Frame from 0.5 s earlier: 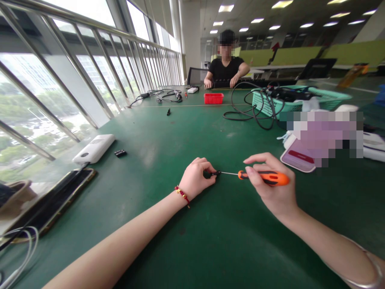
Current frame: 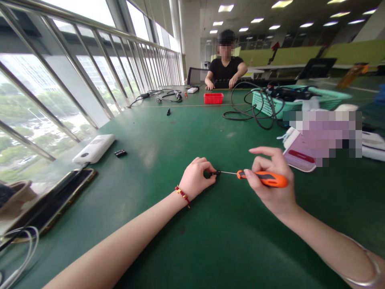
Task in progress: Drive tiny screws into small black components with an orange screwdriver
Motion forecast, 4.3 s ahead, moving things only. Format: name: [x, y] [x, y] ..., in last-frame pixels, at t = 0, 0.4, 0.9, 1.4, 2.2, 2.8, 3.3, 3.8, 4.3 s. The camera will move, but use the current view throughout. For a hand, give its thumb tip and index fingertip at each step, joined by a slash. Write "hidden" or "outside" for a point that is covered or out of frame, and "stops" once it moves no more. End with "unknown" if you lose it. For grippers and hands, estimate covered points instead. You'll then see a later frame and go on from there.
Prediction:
orange and black screwdriver: [257, 177] [256, 174] [257, 177] [259, 175] [250, 163] [251, 164] [256, 177] [254, 177] [252, 174]
right hand: [244, 170]/[250, 159] [245, 169]/[246, 164] [244, 169]/[245, 168] [245, 168]/[248, 162] [244, 170]/[254, 149] [245, 170]/[255, 151] [244, 171]/[245, 170] [240, 173]/[241, 167] [241, 170]/[253, 148]

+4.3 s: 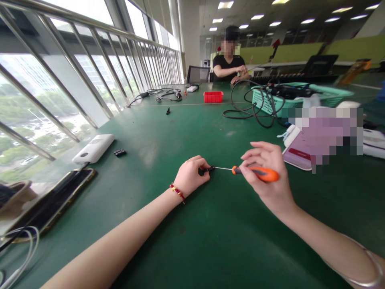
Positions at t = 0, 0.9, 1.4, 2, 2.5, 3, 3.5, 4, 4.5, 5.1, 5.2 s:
orange and black screwdriver: [251, 173] [242, 165] [245, 167] [244, 163] [245, 169] [247, 176] [212, 185] [219, 196] [263, 176] [246, 174] [246, 173]
right hand: [240, 169]/[252, 146] [239, 174]/[247, 150] [238, 173]/[244, 153] [238, 173]/[247, 148] [238, 173]/[241, 157] [237, 174]/[240, 159] [225, 187]/[214, 177] [230, 191]/[222, 191] [245, 177]/[247, 173] [233, 176]/[235, 173] [233, 176]/[234, 173]

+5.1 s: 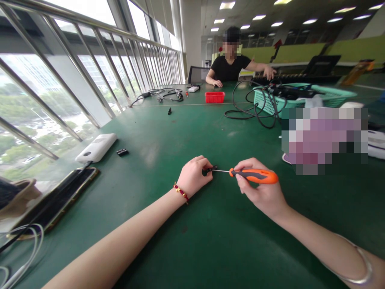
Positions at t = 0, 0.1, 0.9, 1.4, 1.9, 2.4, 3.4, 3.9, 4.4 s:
orange and black screwdriver: [249, 174] [249, 173] [248, 184] [248, 185] [244, 188] [243, 185] [241, 184] [241, 176] [239, 176]
right hand: [236, 176]/[237, 173] [236, 176]/[237, 173] [235, 179]/[239, 168] [236, 183]/[242, 167] [233, 187]/[233, 174] [234, 184]/[234, 174] [234, 185]/[234, 170] [235, 186]/[239, 163] [236, 185]/[247, 158]

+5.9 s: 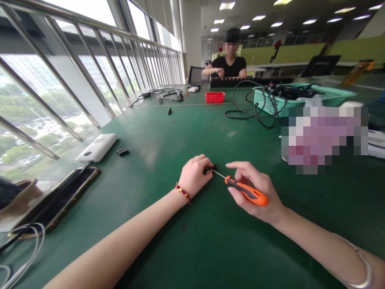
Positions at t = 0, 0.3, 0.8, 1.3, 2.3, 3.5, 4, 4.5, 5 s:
orange and black screwdriver: [242, 189] [251, 170] [222, 162] [225, 162] [229, 168] [241, 155] [230, 165] [227, 168] [235, 161]
right hand: [232, 188]/[230, 171] [240, 173]/[235, 167] [218, 169]/[216, 166] [218, 167]/[217, 166] [221, 175]/[219, 173] [236, 158]/[233, 157] [223, 172]/[221, 167] [222, 174]/[219, 172] [227, 166]/[225, 164]

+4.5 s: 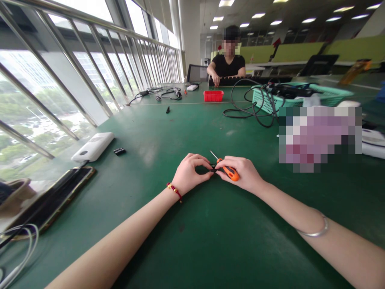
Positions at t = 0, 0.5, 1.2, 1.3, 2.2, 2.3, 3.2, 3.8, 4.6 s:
orange and black screwdriver: [225, 167] [233, 160] [237, 158] [236, 159] [234, 160] [234, 160] [234, 161] [236, 158] [254, 159]
small black component: [214, 168] [213, 167] [186, 169] [171, 170] [144, 172] [144, 173] [143, 172] [196, 174] [214, 171]
left hand: [212, 173]/[212, 172] [212, 173]/[212, 173] [184, 173]/[185, 173] [169, 176]/[169, 175] [141, 176]/[139, 173] [142, 176]/[140, 173] [142, 175]/[140, 172] [197, 176]/[195, 176] [214, 174]/[215, 173]
right hand: [220, 174]/[217, 171] [224, 166]/[223, 164] [229, 160]/[227, 161] [229, 161]/[226, 162] [228, 162]/[226, 163] [228, 162]/[225, 163] [227, 163]/[224, 164] [230, 161]/[226, 158] [242, 159]/[245, 164]

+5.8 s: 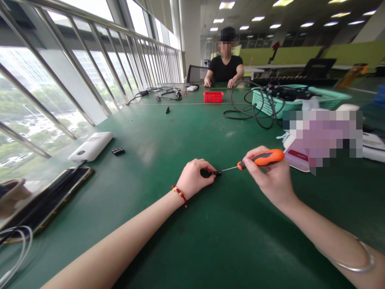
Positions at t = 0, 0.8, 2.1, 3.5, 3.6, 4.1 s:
orange and black screwdriver: [256, 161] [259, 161] [256, 162] [256, 172] stops
right hand: [244, 160]/[246, 165] [245, 162]/[248, 168] [241, 166]/[256, 140] [240, 166]/[244, 159] stops

